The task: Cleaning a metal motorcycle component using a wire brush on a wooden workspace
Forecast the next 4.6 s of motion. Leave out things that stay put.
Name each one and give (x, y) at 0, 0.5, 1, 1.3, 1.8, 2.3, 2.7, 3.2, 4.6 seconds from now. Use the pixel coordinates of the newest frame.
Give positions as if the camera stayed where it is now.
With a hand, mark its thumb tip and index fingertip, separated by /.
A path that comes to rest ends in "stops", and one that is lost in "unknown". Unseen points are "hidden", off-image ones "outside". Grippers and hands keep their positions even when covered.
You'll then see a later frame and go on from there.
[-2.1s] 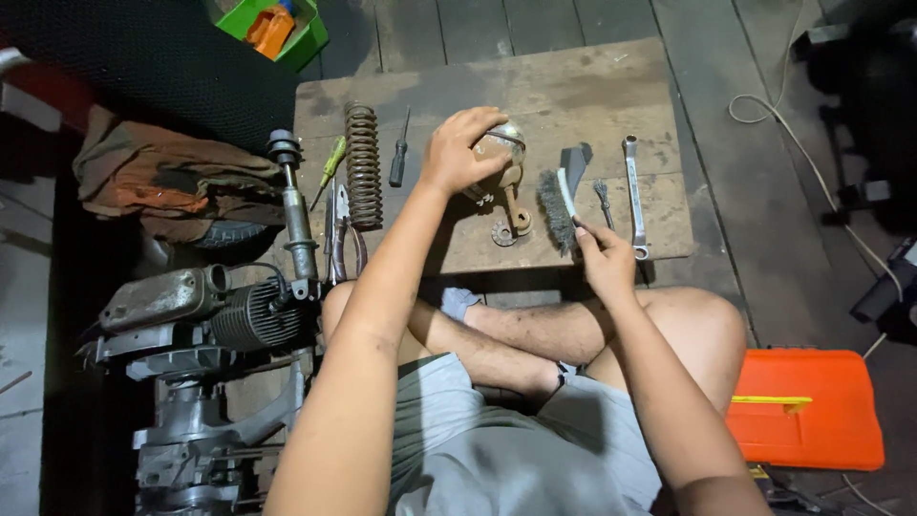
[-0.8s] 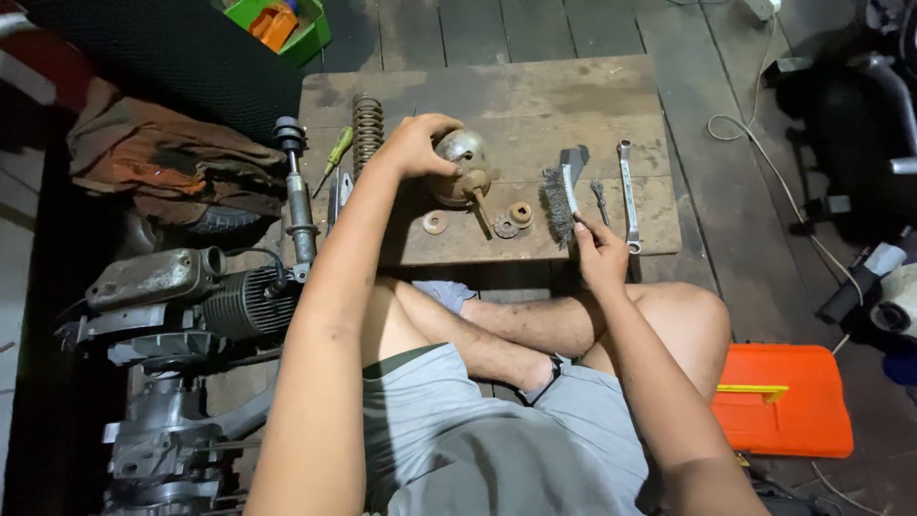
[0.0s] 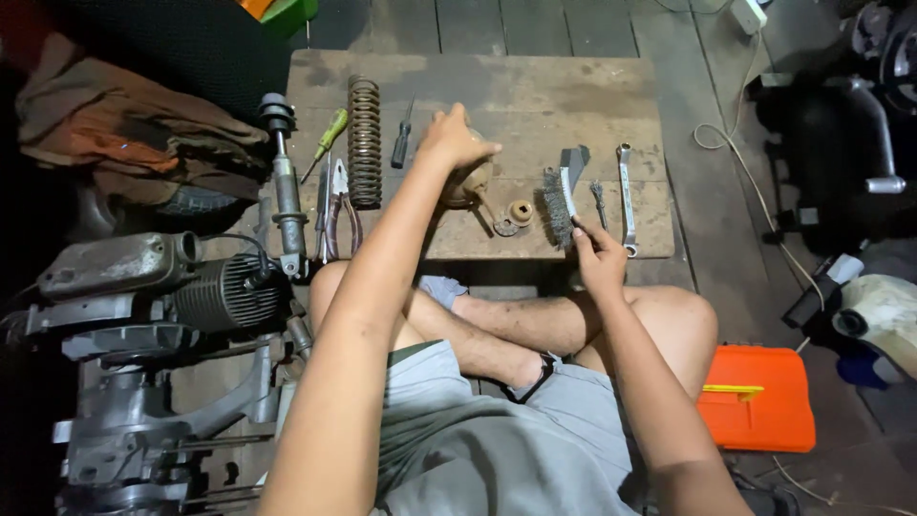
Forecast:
wire brush: (563, 206) (573, 206) (508, 212) (506, 210) (502, 217) (507, 225) (506, 234) stops
left hand: (501, 147)/(463, 125) (469, 148)/(447, 123) (465, 146)/(449, 124) (464, 146)/(446, 120) (469, 145)/(453, 119) (467, 154)/(450, 128) stops
right hand: (577, 233)/(576, 223) (585, 232)/(587, 222) (529, 243)/(527, 223) (528, 243)/(524, 226) (526, 248)/(523, 231) (531, 257)/(526, 239) (533, 268)/(526, 247) stops

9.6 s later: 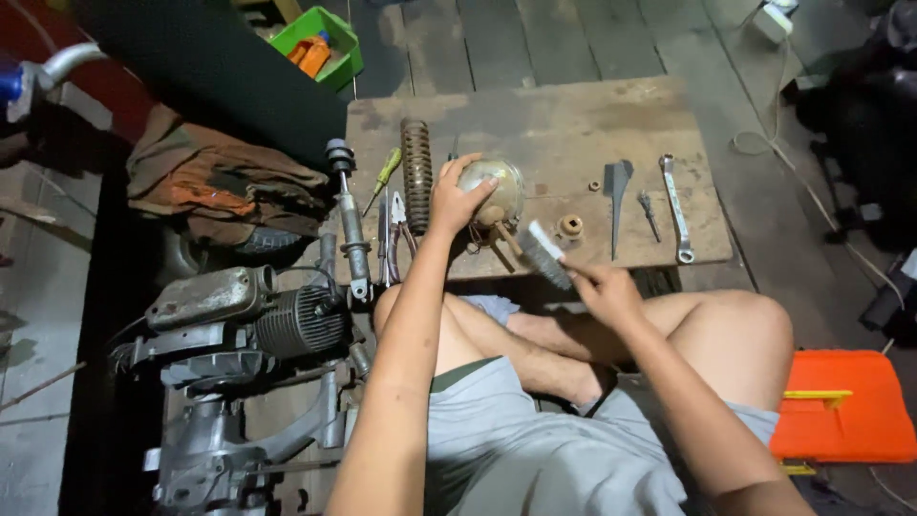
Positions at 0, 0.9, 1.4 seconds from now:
wire brush: (547, 254) (628, 191) (634, 187)
left hand: (498, 183)/(480, 157) (496, 173)/(472, 153) (488, 166)/(466, 150)
right hand: (573, 278)/(571, 268) (628, 229)/(644, 199) (615, 225)/(628, 194)

